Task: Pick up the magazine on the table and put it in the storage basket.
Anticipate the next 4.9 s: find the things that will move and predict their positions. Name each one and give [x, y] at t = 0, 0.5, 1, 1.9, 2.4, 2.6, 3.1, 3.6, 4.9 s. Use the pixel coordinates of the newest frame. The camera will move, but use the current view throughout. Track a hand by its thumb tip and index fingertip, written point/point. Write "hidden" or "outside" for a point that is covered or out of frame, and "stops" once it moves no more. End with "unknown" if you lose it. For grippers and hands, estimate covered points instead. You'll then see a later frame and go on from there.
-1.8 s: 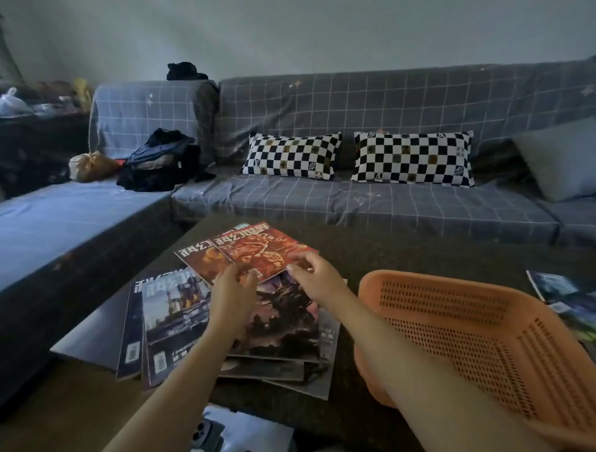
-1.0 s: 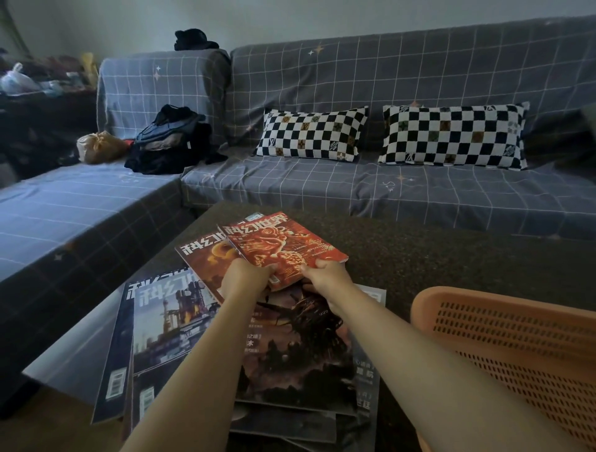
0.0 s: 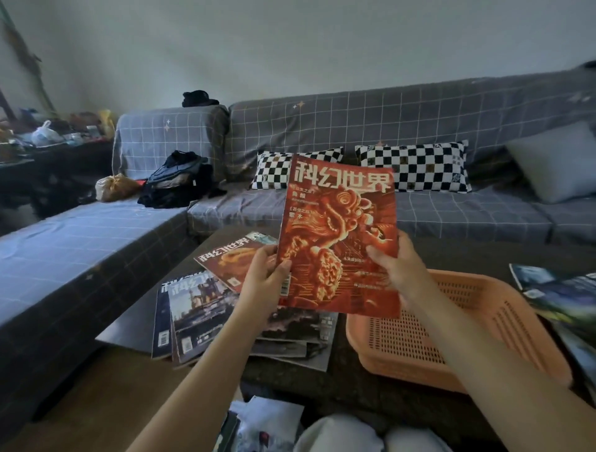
red magazine with ornate orange artwork: [340, 235] [429, 289] [423, 312] [437, 300] [437, 300] [437, 300] [437, 300] [437, 300] hidden
magazine with golden dragon cover: [237, 261] [237, 261] [237, 261] [237, 261] [237, 261] [241, 257] [245, 261] [285, 247] [443, 302]
left hand: [287, 257]/[284, 250] [393, 296]/[385, 282] [392, 312]/[381, 306] [312, 259]/[308, 252] [248, 270]/[240, 272] [241, 272]/[227, 274] [228, 275]/[222, 275] [248, 277]/[246, 272] [395, 302]/[388, 295]
right hand: [364, 245]/[377, 232] [467, 287]/[475, 277] [463, 320]/[471, 317] [347, 258]/[348, 250] [286, 258]/[291, 254] [275, 257]/[286, 250] [277, 260]/[289, 261] [312, 256]/[316, 253] [475, 319]/[481, 313]

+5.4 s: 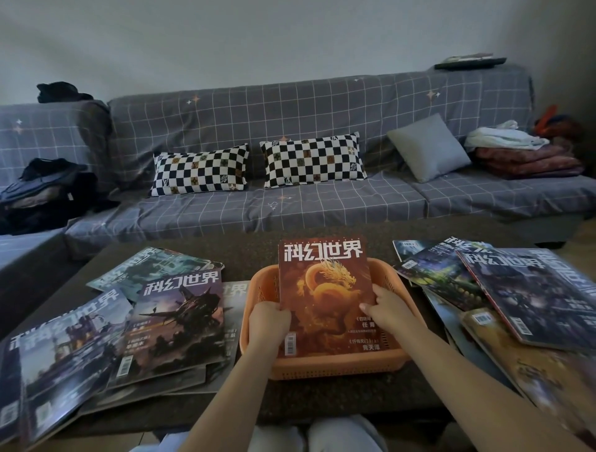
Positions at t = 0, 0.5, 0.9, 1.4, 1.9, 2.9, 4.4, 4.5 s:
purple magazine with spiked statue head cover: [174, 323] [174, 323] [174, 323] [174, 323] [174, 323] [172, 336] [330, 277] [334, 283]
left hand: [286, 308]/[295, 316] [283, 313]/[294, 313] [290, 311]/[298, 313] [274, 293]/[282, 282] [171, 310]/[174, 301] [129, 357]/[124, 353] [293, 291]/[284, 282] [298, 295]/[292, 288]
right hand: [360, 301]/[362, 285] [359, 296]/[365, 284] [359, 298]/[362, 292] [329, 281]/[338, 261] [199, 311]/[201, 299] [197, 345]/[216, 333] [359, 290]/[366, 271] [362, 293]/[367, 276]

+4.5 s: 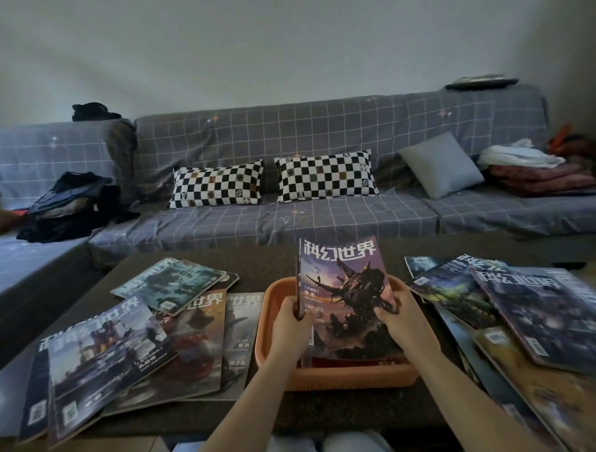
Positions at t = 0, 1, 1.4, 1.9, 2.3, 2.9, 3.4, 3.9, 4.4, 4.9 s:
purple magazine with spiked statue head cover: [346, 296] [343, 309] [343, 308] [343, 307] [343, 307] [343, 307] [343, 307] [343, 307] [343, 307] hidden
pale blue magazine with futuristic launch tower cover: [107, 359] [107, 359] [107, 359] [107, 359] [107, 359] [111, 351] [123, 366] [133, 348] [237, 294] [339, 297]
left hand: [311, 308]/[305, 300] [306, 323]/[313, 311] [310, 323]/[311, 311] [266, 294]/[262, 280] [166, 326]/[174, 320] [102, 376]/[93, 372] [88, 393]/[82, 398] [78, 397]/[68, 381] [187, 327]/[180, 307] [305, 311]/[296, 292]
right hand: [374, 308]/[378, 291] [374, 319]/[379, 312] [375, 318]/[376, 316] [316, 298]/[323, 279] [205, 323]/[209, 307] [164, 353]/[173, 338] [174, 359]/[189, 354] [179, 358]/[195, 353] [274, 307]/[278, 296] [372, 307]/[369, 302]

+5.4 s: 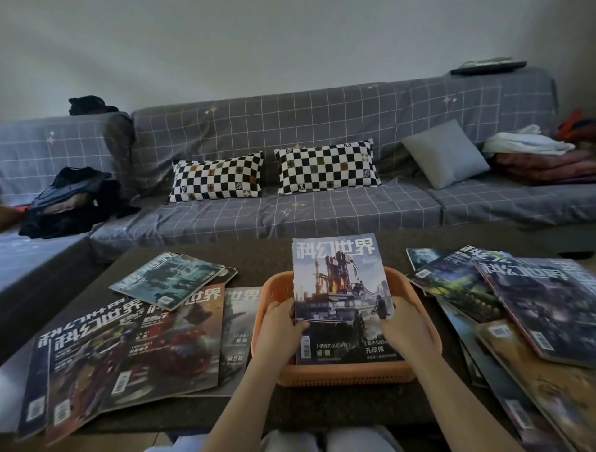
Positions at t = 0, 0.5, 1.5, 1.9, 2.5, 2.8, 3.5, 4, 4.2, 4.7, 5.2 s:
brown magazine with glossy red machine cover: [174, 347] [174, 347] [174, 347] [174, 347] [184, 353] [183, 373] [179, 324] [302, 288] [331, 285] [345, 300] [344, 303]
left hand: [307, 316]/[304, 300] [306, 313]/[309, 316] [218, 313]/[223, 303] [163, 346]/[168, 337] [141, 363]/[131, 368] [133, 380]/[124, 384] [102, 359]/[96, 358] [253, 301]/[249, 301] [291, 289]/[288, 284] [309, 299]/[308, 293] [302, 304]/[304, 298]
right hand: [374, 312]/[373, 318] [375, 319]/[376, 321] [263, 303]/[267, 282] [198, 333]/[205, 313] [208, 353]/[223, 334] [206, 370]/[218, 363] [222, 326]/[234, 316] [346, 287]/[352, 275] [376, 284]/[379, 270] [382, 295]/[384, 288] [378, 307]/[384, 302]

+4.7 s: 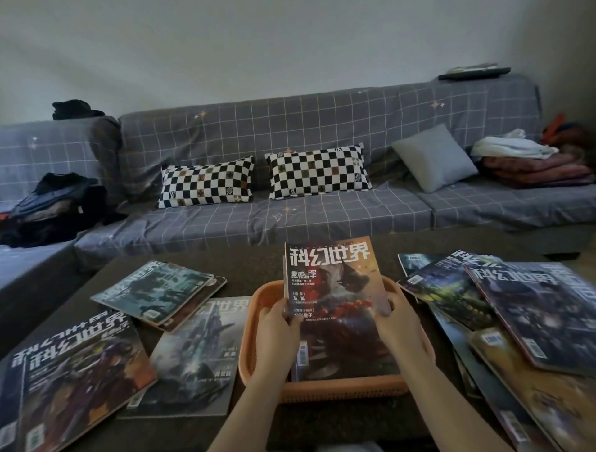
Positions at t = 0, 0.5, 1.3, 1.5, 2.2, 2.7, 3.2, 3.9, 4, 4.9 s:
brown magazine with glossy red machine cover: [337, 308] [335, 311] [336, 311] [337, 312] [350, 296] stops
teal magazine with robot and silhouettes cover: [152, 290] [152, 290] [152, 290] [152, 290] [152, 290] [152, 290] [154, 287] [158, 336] [156, 345] [118, 367]
dark red magazine with armored soldier cover: [196, 300] [196, 300] [196, 300] [196, 300] [196, 300] [196, 300] [196, 300] [177, 391] [175, 406] [208, 342]
left hand: [299, 310]/[298, 303] [292, 315]/[294, 309] [308, 321]/[305, 322] [310, 320]/[305, 319] [243, 277]/[235, 264] [173, 289]/[168, 285] [160, 301]/[140, 308] [121, 368]/[112, 358] [118, 379]/[114, 372] [59, 444]/[62, 416]
right hand: [373, 304]/[376, 296] [369, 316]/[376, 311] [365, 320]/[369, 319] [364, 317]/[369, 320] [276, 266]/[289, 247] [198, 272]/[208, 263] [191, 280]/[215, 273] [200, 343]/[221, 326] [201, 353]/[220, 340] [165, 378]/[170, 376]

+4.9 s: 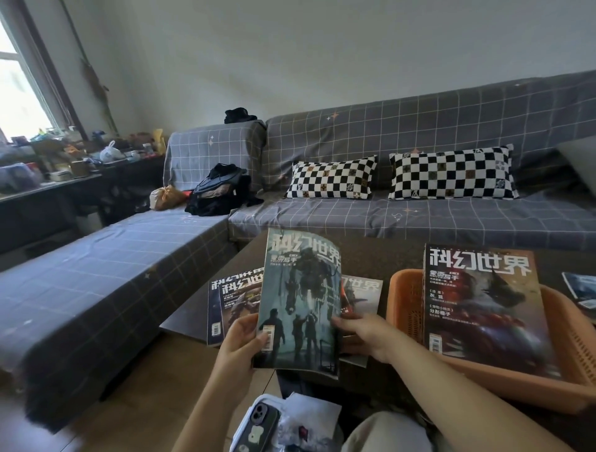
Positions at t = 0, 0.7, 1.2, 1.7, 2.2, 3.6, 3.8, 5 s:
teal magazine with robot and silhouettes cover: [300, 300] [336, 269] [439, 270] [490, 303] [486, 308] stops
dark red magazine with armored soldier cover: [346, 308] [302, 319] [302, 319] [302, 319] [302, 319] [302, 319] [302, 319] [304, 305]
left hand: [268, 337]/[264, 321] [285, 305]/[285, 286] [385, 288]/[382, 269] [443, 309]/[432, 290] [434, 314]/[438, 317] [377, 286]/[366, 268] [334, 296]/[333, 286] [267, 330]/[268, 320]
right hand: [329, 319]/[329, 320] [370, 282]/[371, 277] [476, 276]/[479, 263] [532, 307]/[536, 287] [519, 320]/[536, 295] [403, 285]/[414, 264] [356, 299]/[358, 281] [333, 322]/[342, 316]

